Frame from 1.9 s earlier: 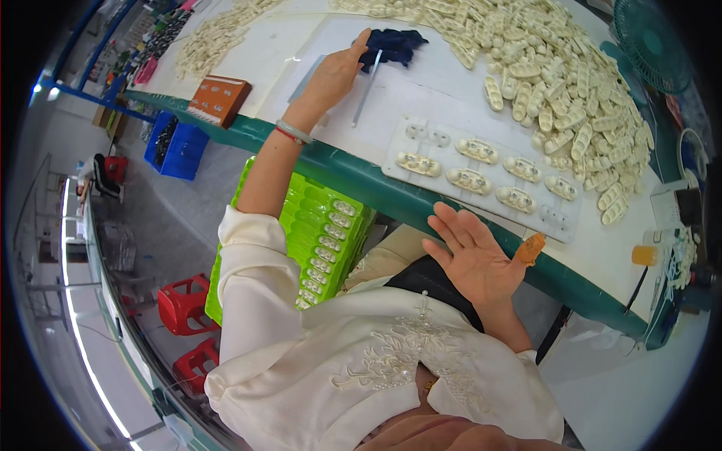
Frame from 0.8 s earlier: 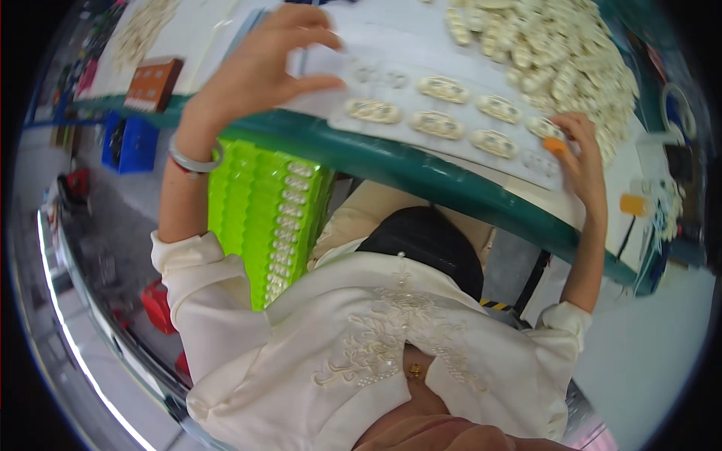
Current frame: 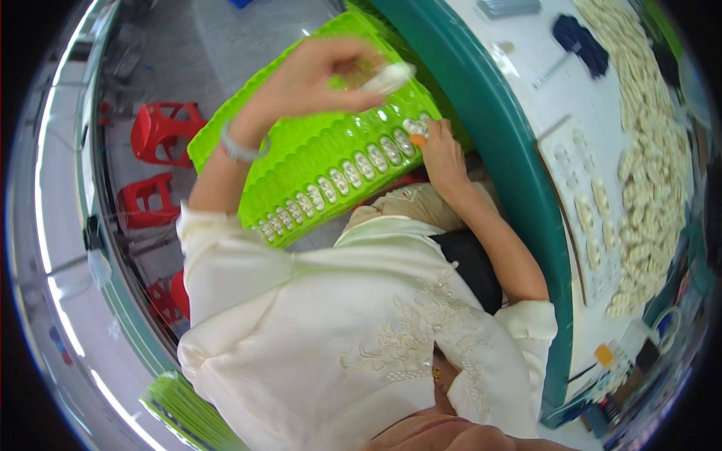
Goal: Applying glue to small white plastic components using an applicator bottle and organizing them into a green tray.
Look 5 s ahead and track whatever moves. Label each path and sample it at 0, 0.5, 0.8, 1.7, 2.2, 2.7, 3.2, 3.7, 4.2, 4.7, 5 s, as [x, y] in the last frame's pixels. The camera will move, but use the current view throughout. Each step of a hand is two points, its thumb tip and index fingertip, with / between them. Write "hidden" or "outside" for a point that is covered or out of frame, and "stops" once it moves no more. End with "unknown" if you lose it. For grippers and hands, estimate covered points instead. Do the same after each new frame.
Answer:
white oval plastic component: [389, 79] [235, 220] [230, 223] [228, 221] [228, 221] [228, 221] [228, 221] [228, 221] [228, 221] hidden hidden
white oval plastic component: [415, 127] [418, 88] [409, 95] stops
white oval plastic component: [584, 213] [584, 213] [584, 213] [584, 213] [584, 213] [584, 217] [589, 111] [246, 202] [240, 212] hidden hidden
white oval plastic component: [593, 253] [593, 253] [593, 253] [593, 253] [593, 253] [591, 249] [507, 225] [398, 99] [396, 104] stops
left hand: [375, 103]/[382, 74] [244, 228]/[237, 231] [238, 224]/[229, 226] [388, 99]/[382, 89] [378, 92]/[370, 85] [571, 210]/[587, 203] [563, 118]/[581, 100] [251, 211]/[242, 205] [245, 219]/[237, 221] [417, 133]/[425, 103] [594, 192]/[609, 181]
right hand: [418, 139]/[427, 128] [422, 95]/[433, 87] [432, 111]/[437, 106] [496, 242]/[496, 227] [552, 277]/[568, 264] [591, 271]/[603, 258] [512, 244]/[515, 227] [400, 110]/[418, 102] [423, 146]/[431, 144] [603, 263]/[620, 252] [599, 254]/[614, 239]

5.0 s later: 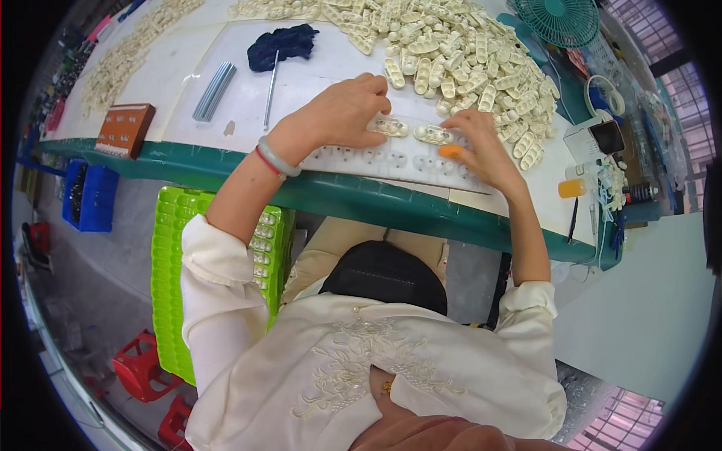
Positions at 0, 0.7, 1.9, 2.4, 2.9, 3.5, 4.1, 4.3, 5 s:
white oval plastic component: [389, 127] [190, 250] hidden hidden hidden hidden hidden hidden hidden
white oval plastic component: [433, 135] [281, 254] hidden hidden hidden hidden hidden hidden hidden
white oval plastic component: hidden hidden hidden hidden hidden hidden hidden [364, 76] [338, 130]
white oval plastic component: hidden hidden hidden hidden hidden hidden hidden [388, 85] [382, 129]
left hand: [380, 131]/[383, 108] [198, 265]/[190, 252] [218, 365]/[211, 369] [346, 24]/[340, 23] [360, 6]/[353, 3] [381, 28]/[382, 35] [337, 42]/[334, 43] [357, 77]/[360, 63] [336, 144]/[333, 127]
right hand: [455, 151]/[450, 127] [289, 259]/[281, 241] [319, 251]/[298, 238] [425, 103]/[435, 67] [364, 6]/outside [403, 43]/[403, 36] [362, 99]/[367, 83] [387, 106]/[391, 89] [361, 70]/[363, 54]

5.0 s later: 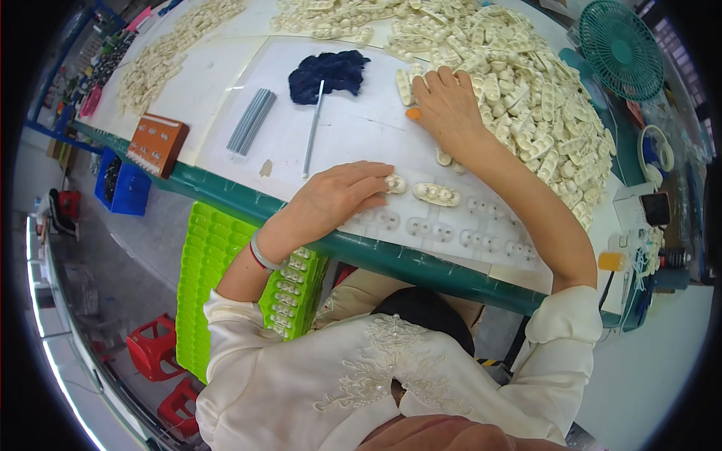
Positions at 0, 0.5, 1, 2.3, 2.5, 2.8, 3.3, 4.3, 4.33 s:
white oval plastic component: hidden [407, 131] [387, 137] hidden hidden [375, 215] stops
white oval plastic component: hidden [429, 132] [409, 131] [431, 232] stops
white oval plastic component: hidden hidden hidden [504, 215] [495, 224] [482, 236] [475, 239] stops
white oval plastic component: hidden hidden hidden hidden hidden hidden [401, 96] [495, 211] [491, 207]
left hand: [383, 203]/[383, 185] [403, 143]/[407, 118] [378, 151]/[380, 138] [417, 244]/[428, 225] [419, 239]/[431, 221] [410, 142]/[416, 110] [396, 106]/[403, 85] [482, 215]/[491, 199] [478, 213]/[487, 198]
right hand: [418, 112]/[422, 93] [432, 148]/[434, 127] [422, 141]/[413, 123] [485, 242]/[480, 203] [476, 249]/[464, 214] [481, 255]/[480, 223] [476, 248]/[481, 207] [539, 231]/[540, 214] [536, 230]/[538, 214]

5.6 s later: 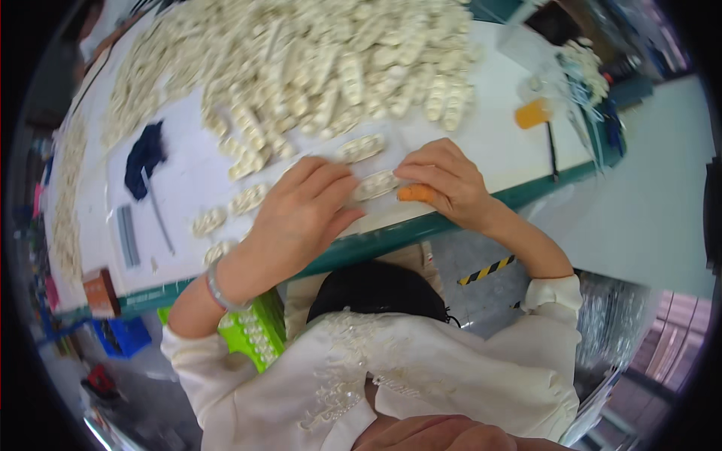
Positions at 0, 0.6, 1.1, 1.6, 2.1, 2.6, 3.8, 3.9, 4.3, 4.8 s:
clear glue bottle with green tip: hidden [535, 81] [520, 57] [470, 151] [483, 140] [481, 149] [441, 170] stops
left hand: [355, 213]/[361, 182] [521, 90]/[547, 54] [514, 83]/[532, 36] [237, 203]/[219, 111] [190, 245]/[185, 234] [146, 270]/[162, 266] [145, 263]/[136, 256] [146, 262]/[136, 256] [146, 262]/[139, 256] [146, 264]/[142, 259]
right hand: [408, 190]/[407, 168] [495, 180]/[496, 170] [524, 160]/[528, 131] [512, 144]/[456, 137] [504, 152]/[469, 137] [467, 160]/[479, 135] [437, 197]/[452, 146] [437, 200]/[448, 148] stops

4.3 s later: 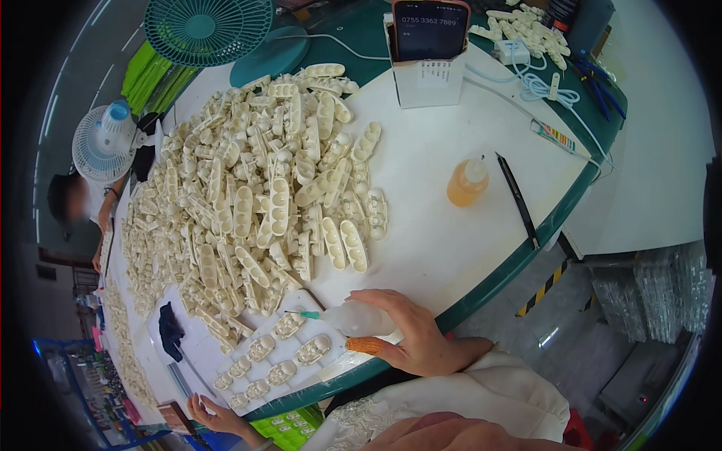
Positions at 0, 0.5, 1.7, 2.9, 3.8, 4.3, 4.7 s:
clear glue bottle with green tip: [359, 320] [364, 322] [401, 309] [326, 317] [233, 402] stops
left hand: [200, 401]/[193, 397] [201, 402]/[197, 398] [209, 403]/[203, 400] [163, 378]/[155, 373] [177, 350]/[170, 347] [170, 358]/[166, 356] unknown
right hand: [361, 347]/[359, 293] [361, 353]/[361, 290] [431, 301]/[392, 276] [346, 342]/[323, 275] [241, 397]/[227, 381] stops

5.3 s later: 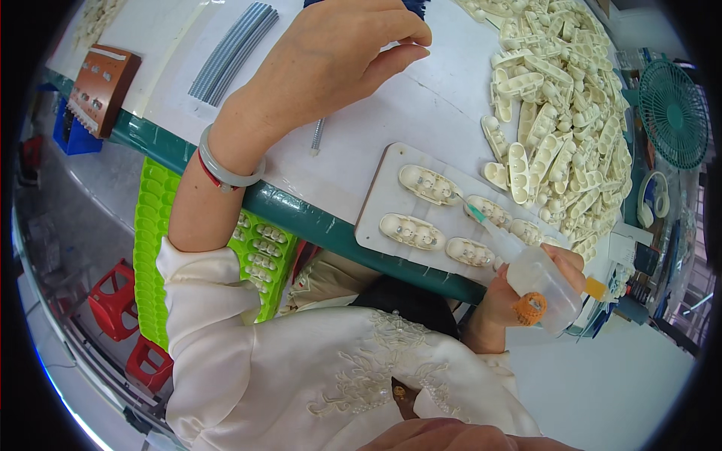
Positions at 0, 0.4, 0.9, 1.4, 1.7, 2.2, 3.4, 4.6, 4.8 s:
clear glue bottle with green tip: [541, 286] [538, 281] [552, 292] [554, 291] [566, 300] [569, 304] [569, 302] [578, 308] [579, 317]
left hand: [419, 59]/[423, 42] [423, 56]/[424, 41] [418, 57]/[423, 42] [405, 50]/[412, 38] [402, 45]/[406, 33] [395, 44]/[400, 33] [373, 34]/[378, 25] [355, 28]/[358, 20] [368, 31]/[372, 22]
right hand: [503, 256]/[553, 257] [513, 256]/[548, 252] [546, 275]/[559, 262] [554, 290]/[561, 263] [566, 298]/[569, 272] [566, 302]/[574, 277] [574, 297]/[577, 283] [583, 314]/[585, 298] [585, 335]/[583, 306]

